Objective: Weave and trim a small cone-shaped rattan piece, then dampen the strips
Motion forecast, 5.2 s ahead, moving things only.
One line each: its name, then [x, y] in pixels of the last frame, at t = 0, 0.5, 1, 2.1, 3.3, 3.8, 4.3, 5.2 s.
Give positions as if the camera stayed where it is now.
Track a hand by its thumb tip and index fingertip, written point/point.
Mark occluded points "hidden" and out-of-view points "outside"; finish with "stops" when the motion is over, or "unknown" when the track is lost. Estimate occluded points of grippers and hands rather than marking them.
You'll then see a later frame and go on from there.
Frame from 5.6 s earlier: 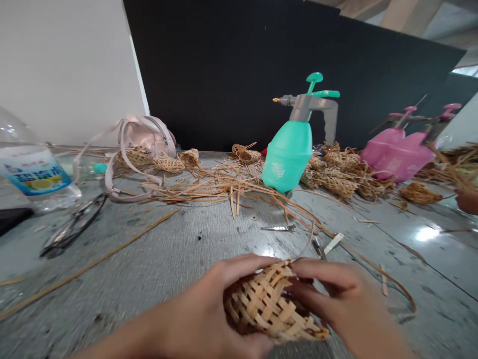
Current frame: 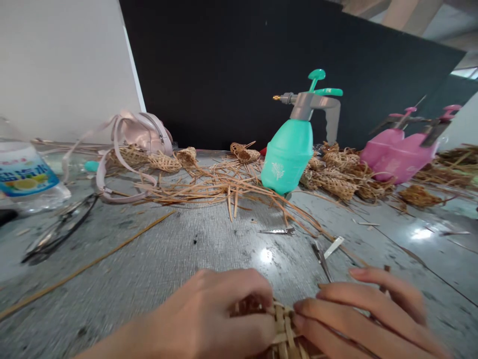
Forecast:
small cone-shaped woven rattan piece: [278, 329] [280, 324] [280, 328] [283, 320] [294, 341] [292, 336] [288, 323] [278, 306]
left hand: [282, 355]/[287, 339] outside/[280, 277] outside/[289, 279] outside/[287, 277] outside/[296, 292] outside/[297, 298] outside/[296, 295] outside/[291, 290]

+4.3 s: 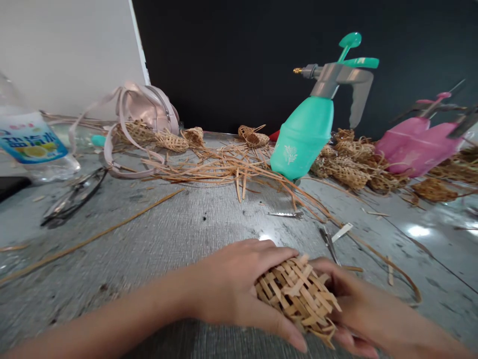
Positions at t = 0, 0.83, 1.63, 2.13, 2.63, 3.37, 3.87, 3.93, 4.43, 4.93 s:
small cone-shaped woven rattan piece: [296, 294] [288, 279] [281, 264] [279, 265] [277, 281] [275, 284] [270, 279] [272, 281] [270, 278] [267, 285]
left hand: [295, 354]/[306, 271] [298, 327]/[301, 266] [284, 297]/[275, 240] [274, 296]/[265, 238] [276, 324]/[283, 249] [286, 320]/[282, 266] [290, 331]/[271, 260] [289, 345]/[272, 262] [296, 328]/[270, 260] [276, 320]/[270, 255]
right hand: [296, 310]/[280, 296] [292, 276]/[295, 257] [326, 306]/[291, 304] unknown

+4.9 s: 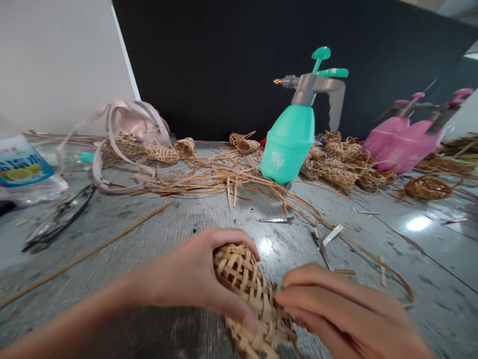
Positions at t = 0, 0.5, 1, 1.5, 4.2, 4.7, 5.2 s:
small cone-shaped woven rattan piece: [252, 298] [265, 297] [267, 298] [268, 297] [267, 289] [265, 278] [263, 282]
left hand: [259, 336]/[257, 265] [256, 319]/[274, 318] [265, 318]/[264, 311] [256, 316]/[277, 316] unknown
right hand: [300, 307]/[285, 315] [292, 292]/[285, 305] [292, 298]/[284, 311] unknown

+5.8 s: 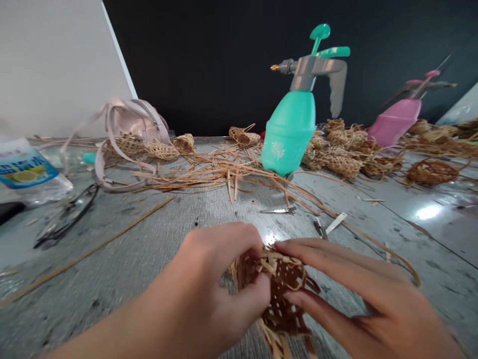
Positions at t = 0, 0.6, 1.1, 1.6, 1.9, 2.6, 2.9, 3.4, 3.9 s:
small cone-shaped woven rattan piece: [275, 291] [287, 298] [297, 299] [300, 300] [301, 298] [310, 307] [312, 312] [315, 318] [311, 330]
left hand: [257, 266]/[267, 275] [273, 257]/[272, 271] [267, 278]/[288, 295] [264, 271]/[279, 298] [267, 262]/[280, 285] [267, 280]/[284, 285] [269, 281]/[287, 302] [277, 290]/[292, 319] [281, 299]/[291, 324]
right hand: [290, 283]/[277, 256] [300, 262]/[300, 253] [315, 279]/[314, 272] [310, 272]/[311, 260] [307, 268]/[313, 262] [311, 269]/[316, 278] [313, 271]/[310, 271] [314, 292]/[304, 283] [314, 279]/[313, 305]

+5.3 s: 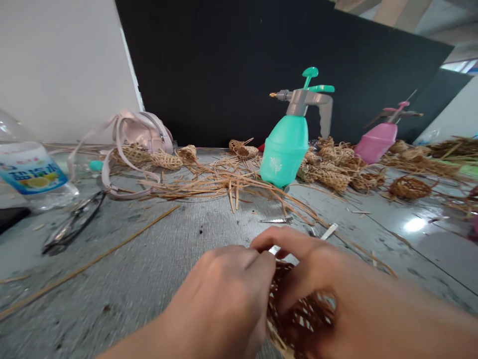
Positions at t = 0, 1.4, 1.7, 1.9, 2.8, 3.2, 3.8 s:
small cone-shaped woven rattan piece: [297, 309] [275, 305] [284, 311] [273, 305] [248, 293] [259, 265] [267, 261]
left hand: [257, 272]/[262, 301] [270, 280]/[283, 286] [273, 278]/[270, 301] [260, 268]/[257, 298] [242, 260]/[246, 272] [272, 301]/[273, 205] [227, 274]/[256, 241]

